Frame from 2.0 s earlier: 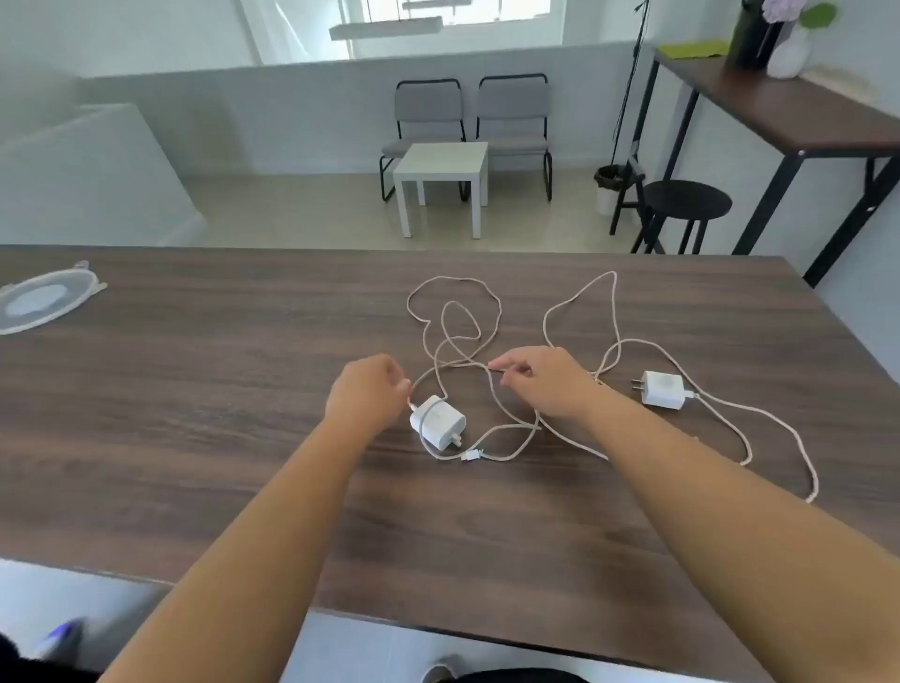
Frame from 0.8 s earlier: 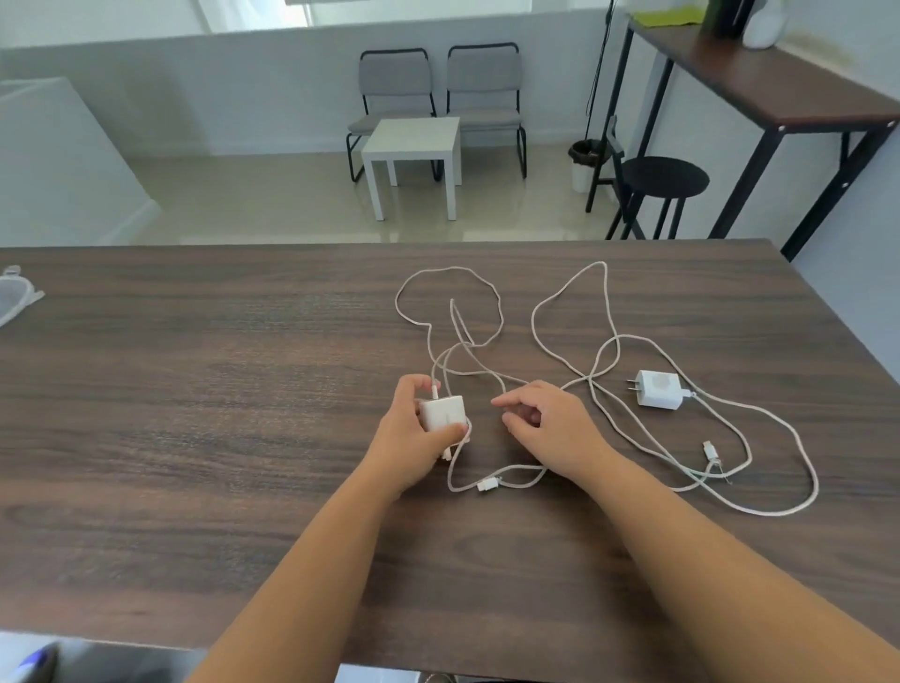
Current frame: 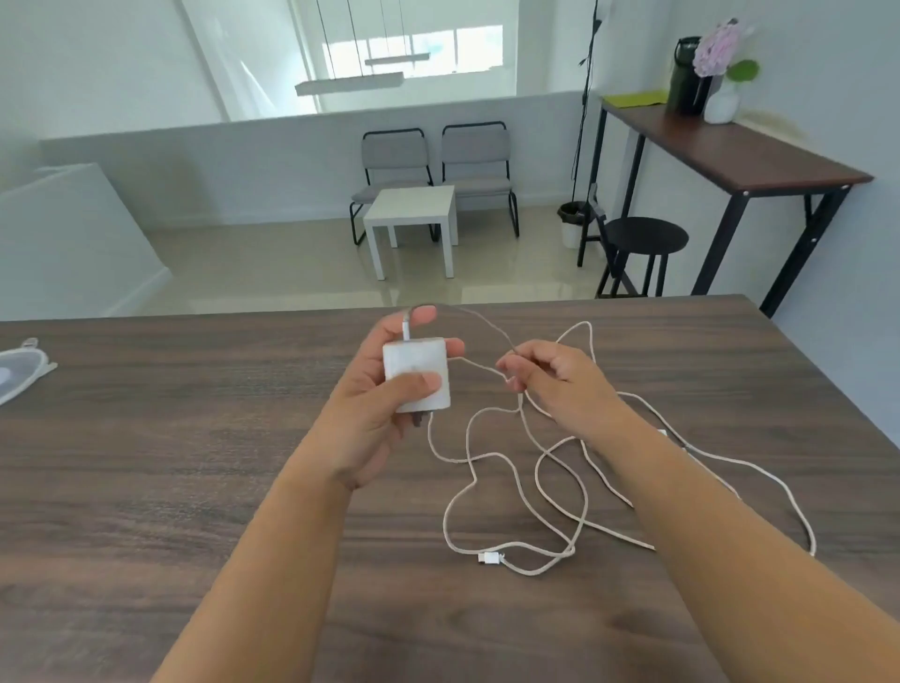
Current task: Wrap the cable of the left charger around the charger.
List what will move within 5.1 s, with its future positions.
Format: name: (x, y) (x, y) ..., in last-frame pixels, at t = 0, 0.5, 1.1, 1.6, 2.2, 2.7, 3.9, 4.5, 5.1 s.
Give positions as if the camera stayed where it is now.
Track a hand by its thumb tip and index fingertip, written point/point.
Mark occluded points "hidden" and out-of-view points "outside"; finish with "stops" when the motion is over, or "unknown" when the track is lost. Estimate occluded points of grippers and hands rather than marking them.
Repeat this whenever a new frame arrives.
white charger with cable: (416, 373) (357, 311) (381, 308) (423, 363) (440, 346) (456, 358) (502, 423) (480, 398) (467, 364)
left hand: (441, 385)/(436, 316) (362, 304)/(338, 258) (389, 301)/(368, 282) (415, 332)/(414, 327) (426, 339)/(431, 322) (430, 333)/(469, 332) (489, 407)/(515, 385) (466, 386)/(467, 366) (444, 363)/(456, 353)
right hand: (508, 358)/(499, 371) (582, 299)/(563, 289) (544, 399)/(527, 399) (574, 354)/(555, 366) (540, 382)/(533, 384) (539, 379)/(535, 381) (515, 370)/(521, 378) (520, 362)/(523, 383) (498, 422)/(491, 427)

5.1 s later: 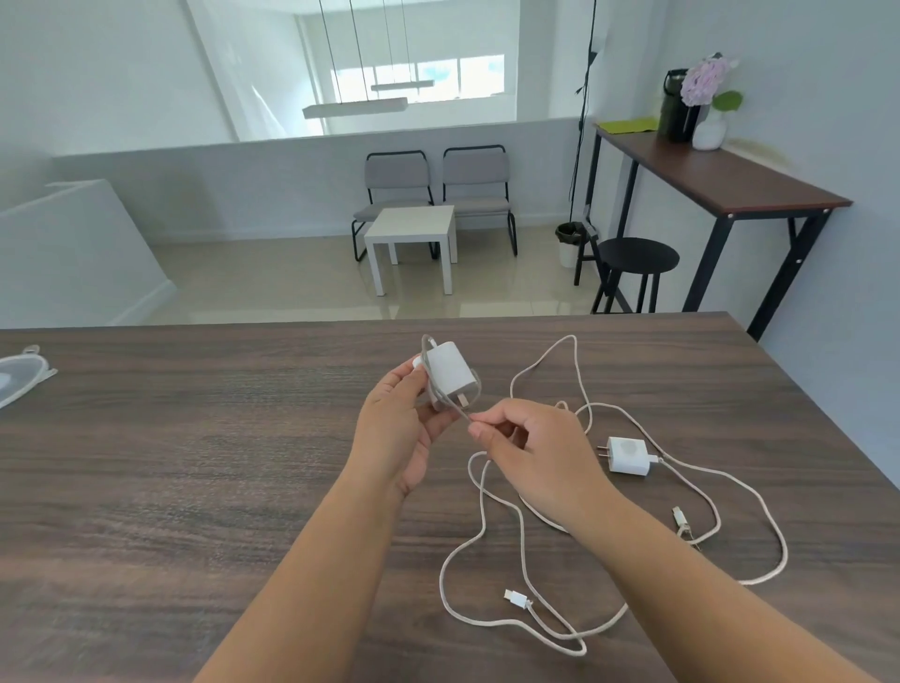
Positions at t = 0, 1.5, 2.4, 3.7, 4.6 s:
white charger with cable: (447, 370) (490, 426) (451, 359) (443, 368) (472, 420)
left hand: (426, 369)/(439, 361) (473, 406)/(484, 375) (428, 351)/(424, 343) (421, 355)/(439, 348) (468, 396)/(471, 376)
right hand: (474, 425)/(467, 429) (505, 366)/(496, 366) (482, 403)/(470, 400) (505, 388)/(503, 393) (483, 363)/(490, 375)

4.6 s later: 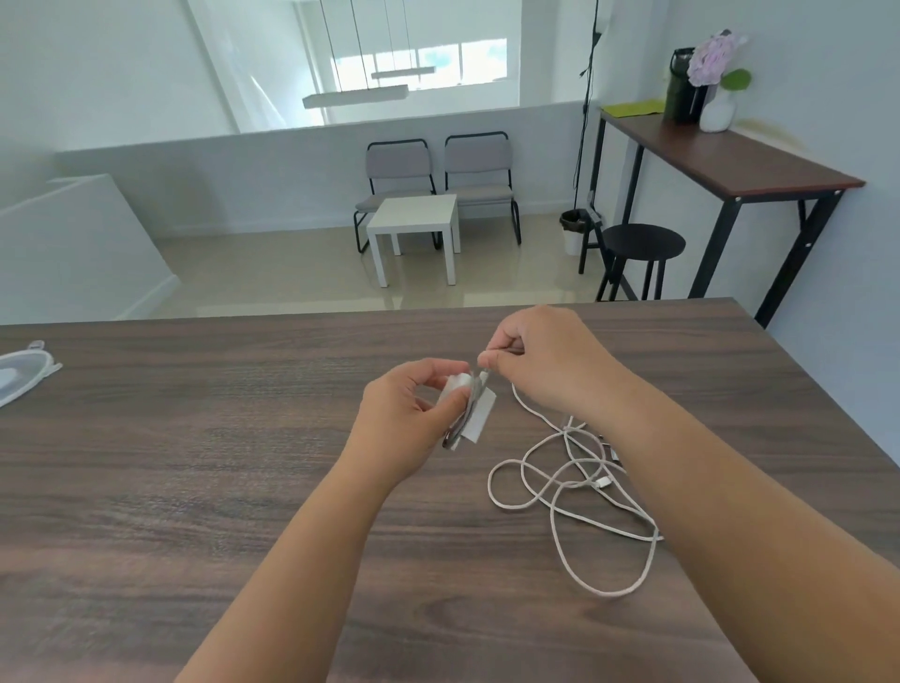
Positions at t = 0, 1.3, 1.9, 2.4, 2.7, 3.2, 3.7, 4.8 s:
white charger with cable: (470, 410) (439, 359) (442, 370) (434, 371) (441, 380) (442, 366) (459, 392) (441, 378)
left hand: (466, 385)/(469, 365) (415, 343)/(427, 336) (420, 349)/(440, 346) (416, 351)/(437, 347) (421, 352)/(441, 337) (406, 345)/(431, 322) (444, 377)/(461, 358) (435, 370)/(428, 352)
right hand: (481, 352)/(488, 364) (478, 404)/(474, 399) (482, 356)/(487, 357) (507, 368)/(512, 374) (511, 350)/(517, 357) (527, 369)/(518, 371) (512, 388)/(531, 390) (475, 405)/(460, 401)

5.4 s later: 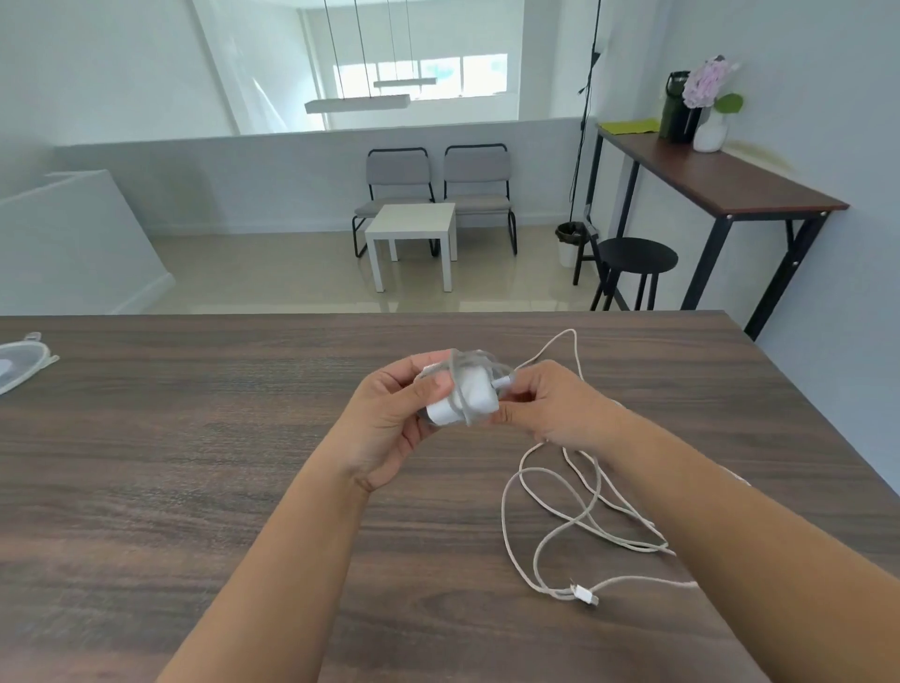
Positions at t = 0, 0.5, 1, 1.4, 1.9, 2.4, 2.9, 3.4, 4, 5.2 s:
white charger with cable: (464, 391) (462, 409) (441, 388) (449, 374) (478, 440) (455, 405) (458, 388) (482, 425) (473, 430) (485, 434)
left hand: (465, 385)/(467, 362) (477, 412)/(443, 389) (440, 383)/(425, 371) (429, 360)/(440, 354) (483, 440)/(468, 409) (462, 402)/(445, 392) (449, 374)/(433, 376) (483, 422)/(477, 396) (486, 435)/(475, 409) (475, 430)/(472, 401)
right hand: (475, 414)/(485, 424) (482, 375)/(480, 385) (482, 402)/(462, 385) (492, 410)/(477, 389) (485, 398)/(483, 401) (484, 401)/(475, 404) (494, 424)/(481, 402) (495, 421)/(505, 435) (493, 409)/(499, 417) (497, 407)/(500, 415)

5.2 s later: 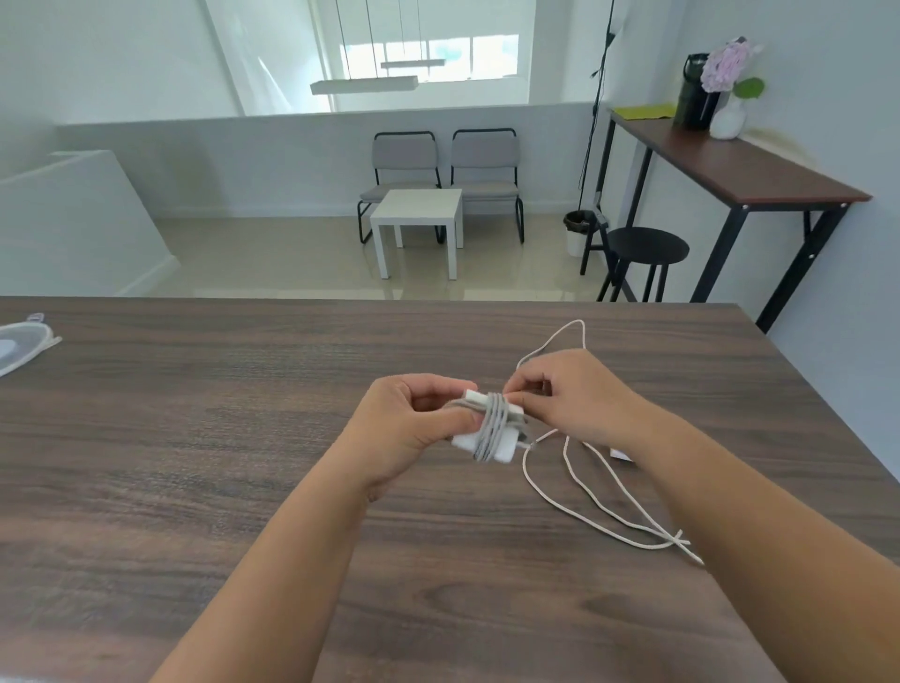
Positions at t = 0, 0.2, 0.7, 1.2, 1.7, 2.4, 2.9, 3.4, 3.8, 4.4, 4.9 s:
white charger with cable: (489, 427) (471, 421) (470, 388) (486, 382) (510, 440) (491, 376) (483, 376) (500, 428) (499, 410) stops
left hand: (480, 423)/(477, 393) (480, 433)/(475, 395) (464, 375)/(462, 359) (466, 370)/(477, 349) (508, 438)/(502, 409) (476, 367)/(482, 348) (460, 367)/(473, 354) (478, 418)/(493, 397) (485, 403)/(502, 389) (473, 376)/(529, 399) (501, 391)/(513, 389)
right hand: (503, 399)/(505, 407) (493, 387)/(495, 396) (502, 419)/(487, 404) (501, 434)/(492, 425) (510, 395)/(507, 396) (503, 427)/(494, 417) (519, 417)/(511, 407) (536, 426)/(539, 426) (539, 402)/(549, 396) (528, 375)/(559, 340) (519, 377)/(549, 350)

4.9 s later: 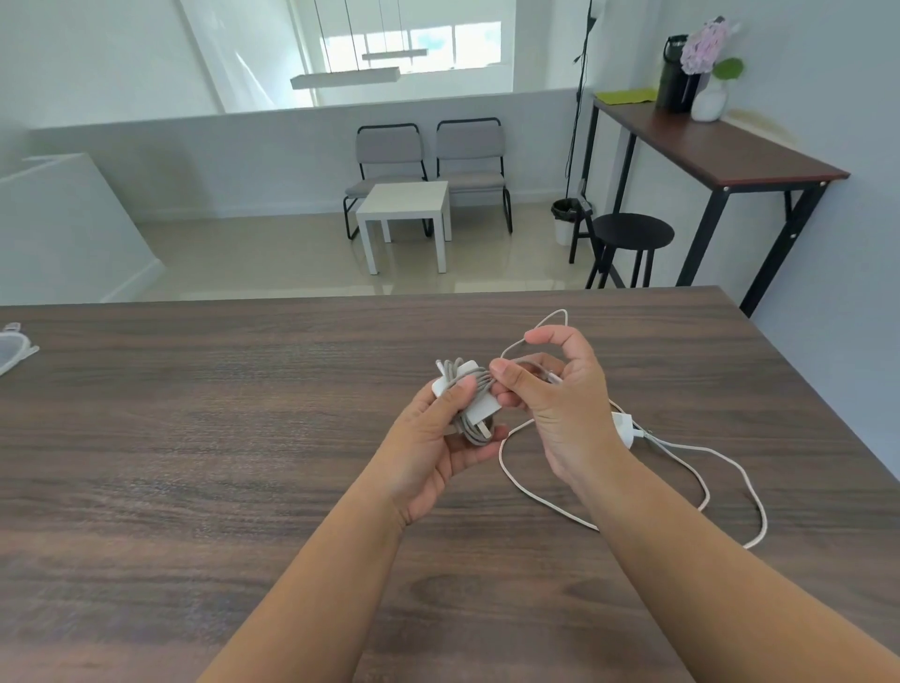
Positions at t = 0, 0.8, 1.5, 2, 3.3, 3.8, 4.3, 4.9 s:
white charger with cable: (470, 399) (473, 409) (479, 423) (452, 416) (447, 408) (450, 404) (436, 406) (434, 399)
left hand: (474, 382)/(490, 380) (480, 421)/(480, 374) (459, 392)/(492, 382) (440, 381)/(453, 373) (457, 368)/(455, 368) (451, 378)/(452, 365) (453, 400)/(439, 372) (455, 402)/(439, 367)
right hand: (493, 367)/(522, 339) (544, 353)/(549, 339) (506, 372)/(522, 360) (481, 398)/(481, 388) (488, 391)/(478, 390) (491, 397)/(486, 393) (475, 394)/(468, 363) (481, 394)/(491, 375)

